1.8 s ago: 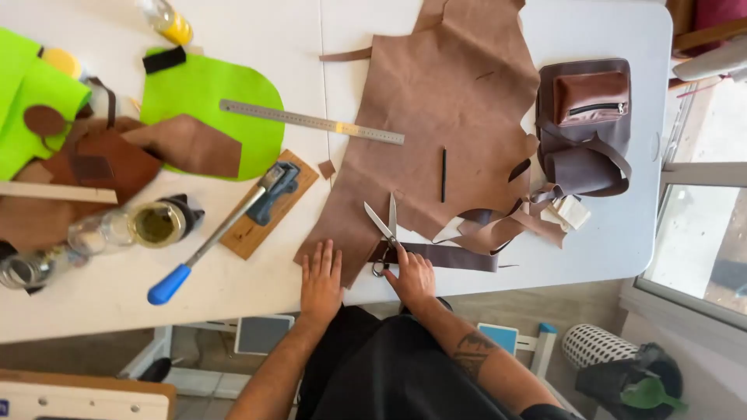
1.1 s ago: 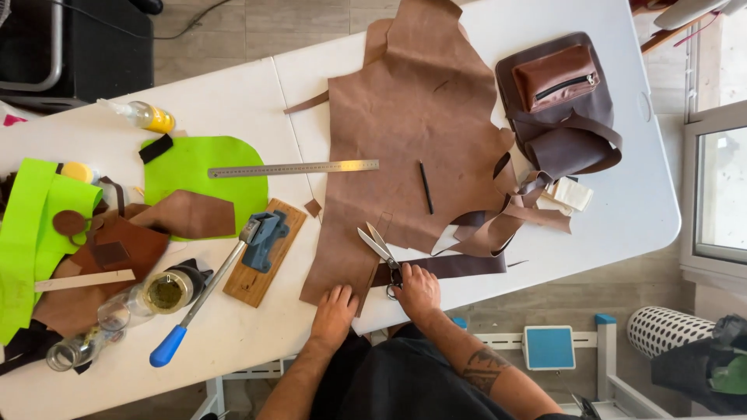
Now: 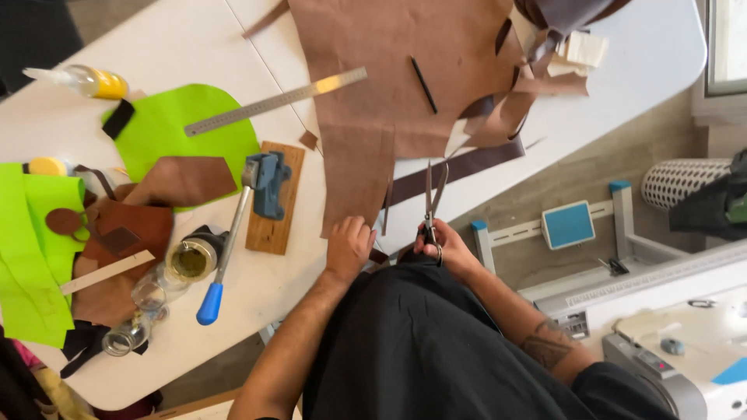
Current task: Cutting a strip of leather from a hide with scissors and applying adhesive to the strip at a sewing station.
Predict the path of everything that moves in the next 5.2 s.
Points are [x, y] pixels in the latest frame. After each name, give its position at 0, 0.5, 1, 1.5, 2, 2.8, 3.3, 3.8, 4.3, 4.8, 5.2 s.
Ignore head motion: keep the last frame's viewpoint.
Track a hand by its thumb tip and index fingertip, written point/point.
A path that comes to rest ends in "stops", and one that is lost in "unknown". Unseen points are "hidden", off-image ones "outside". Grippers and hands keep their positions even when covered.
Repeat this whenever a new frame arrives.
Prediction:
metal scissors: [430, 218] [393, 222] [394, 192] [399, 189] [399, 193] [403, 192] [402, 193] [400, 197] [401, 197] [401, 187] [399, 187]
large brown leather hide: [391, 64] [391, 64] [391, 64] [390, 53] [398, 48] [399, 83] [396, 86] stops
left hand: [376, 231]/[363, 238] [374, 233]/[365, 240] [383, 238]/[374, 239] [360, 185]/[327, 160] [356, 198]/[351, 162] [355, 201]/[358, 173] stops
right hand: [421, 249]/[418, 225] [390, 247]/[389, 252] [383, 206]/[386, 218] [389, 207]/[391, 215] [389, 214]/[394, 224] [388, 210]/[395, 221] [389, 210]/[393, 217] [390, 215]/[392, 219] [392, 217]/[393, 221] [391, 207]/[394, 214] [389, 208]/[392, 216]

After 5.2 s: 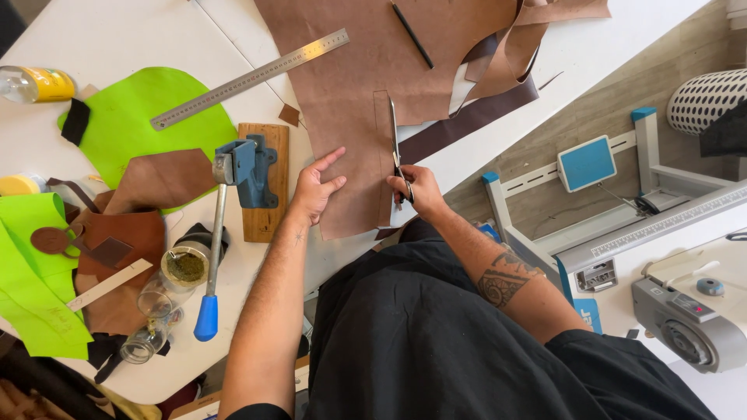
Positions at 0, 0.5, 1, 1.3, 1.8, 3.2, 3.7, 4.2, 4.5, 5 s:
metal scissors: [396, 155] [396, 158] [396, 159] [395, 155] [395, 161] [394, 151] [393, 154] [391, 137] stops
right hand: [388, 180]/[393, 188] [388, 183]/[391, 188] [388, 184]/[390, 190] [387, 181]/[391, 187] [388, 186]/[389, 190] [388, 179]/[390, 184] [387, 184]/[388, 186] [383, 165]/[386, 171] stops

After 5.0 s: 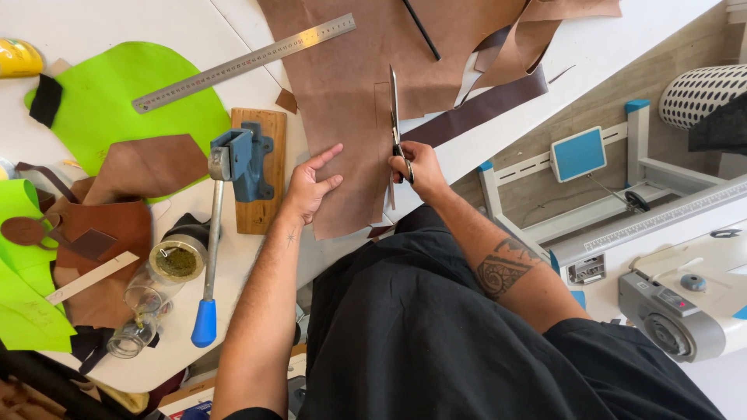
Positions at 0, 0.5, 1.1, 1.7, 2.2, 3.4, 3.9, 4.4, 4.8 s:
metal scissors: [396, 129] [395, 124] [394, 127] [393, 116] [393, 124] [461, 79] [440, 96] [441, 95] [436, 91]
large brown leather hide: [379, 37] [377, 38] [378, 37] [375, 39] outside outside stops
left hand: [342, 177]/[337, 143] [343, 179]/[339, 145] [341, 179]/[337, 145] [341, 182]/[335, 147] [342, 184]/[339, 151] [382, 137]/[361, 123] [388, 132]/[353, 110] [379, 139]/[351, 114] [386, 112]/[355, 93]
right hand: [392, 161]/[391, 164] [389, 152]/[390, 160] [387, 157]/[389, 162] [384, 145]/[388, 152] [385, 148]/[389, 158] [484, 109]/[485, 101] [470, 111]/[469, 108] [465, 114]/[465, 111] [460, 109]/[458, 107]

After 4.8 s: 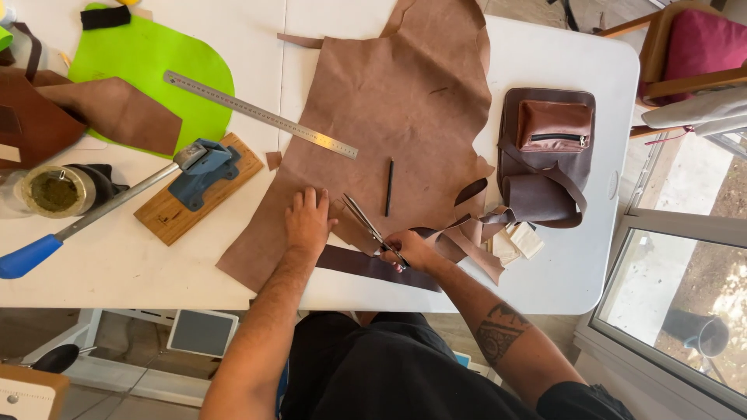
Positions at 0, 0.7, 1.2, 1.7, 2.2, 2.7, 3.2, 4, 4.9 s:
metal scissors: [376, 234] [384, 245] [383, 246] [362, 228] [359, 223] [361, 222] [363, 225] [362, 224] [398, 275]
left hand: [335, 222]/[325, 194] [318, 221]/[321, 204] [322, 207]/[325, 203] [330, 218]/[331, 214] [327, 223]/[329, 218] [327, 222]/[328, 221] [326, 227]/[327, 221] [327, 231]/[327, 223] [271, 268]/[234, 231]
right hand: [382, 257]/[382, 256] [393, 271]/[393, 269] [390, 273]/[391, 272] [367, 249]/[375, 257] [367, 243]/[377, 250] [374, 243]/[381, 245] [375, 245]/[380, 245] [372, 244]/[378, 237] [398, 304]/[398, 298]

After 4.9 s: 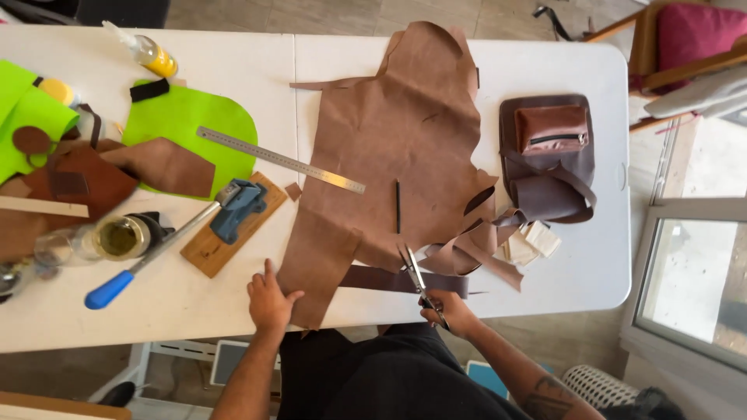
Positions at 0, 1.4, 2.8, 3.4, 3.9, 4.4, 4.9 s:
metal scissors: [419, 286] [342, 341] [292, 392] [286, 397] [288, 364] [290, 347] [289, 351]
large brown leather hide: [385, 163] [377, 177] [348, 231] [337, 239] [336, 243] [327, 245] [324, 250]
left hand: [301, 292]/[266, 261] [281, 321]/[272, 293] [288, 314]/[286, 292] [280, 309]/[272, 272] [281, 314]/[254, 269] [293, 312]/[289, 312] [299, 326]/[295, 324]
right hand: [423, 313]/[422, 309] [327, 361]/[327, 360] [276, 419]/outside [271, 419]/outside [267, 388]/[268, 390] [268, 368]/[270, 368] [264, 370]/[267, 369]

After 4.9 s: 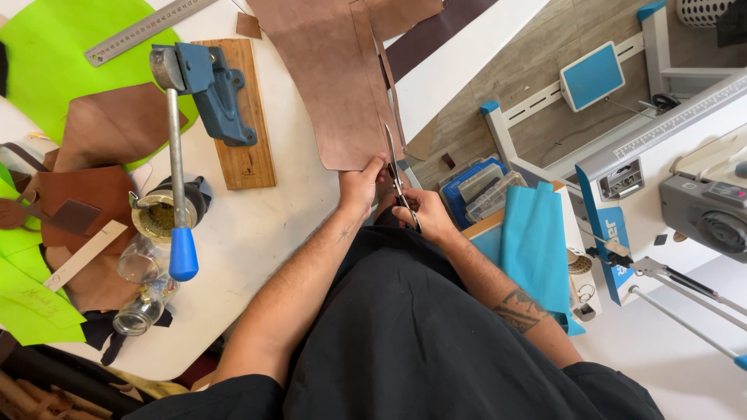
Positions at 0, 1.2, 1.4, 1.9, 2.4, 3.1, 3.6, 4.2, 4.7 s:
left hand: [384, 156]/[379, 158] [385, 154]/[381, 157] [384, 154]/[380, 157] [384, 154]/[379, 158] [380, 154]/[375, 158] [378, 155]/[374, 160] [366, 149]/[361, 153] [369, 155]/[368, 168] [372, 155]/[371, 172]
right hand: [390, 211]/[392, 209] [393, 210]/[393, 207] [395, 211]/[394, 209] [396, 212]/[395, 210] [391, 207]/[390, 202] [390, 207]/[389, 204] [390, 207]/[389, 204] [385, 197]/[384, 194] [389, 200]/[388, 197]

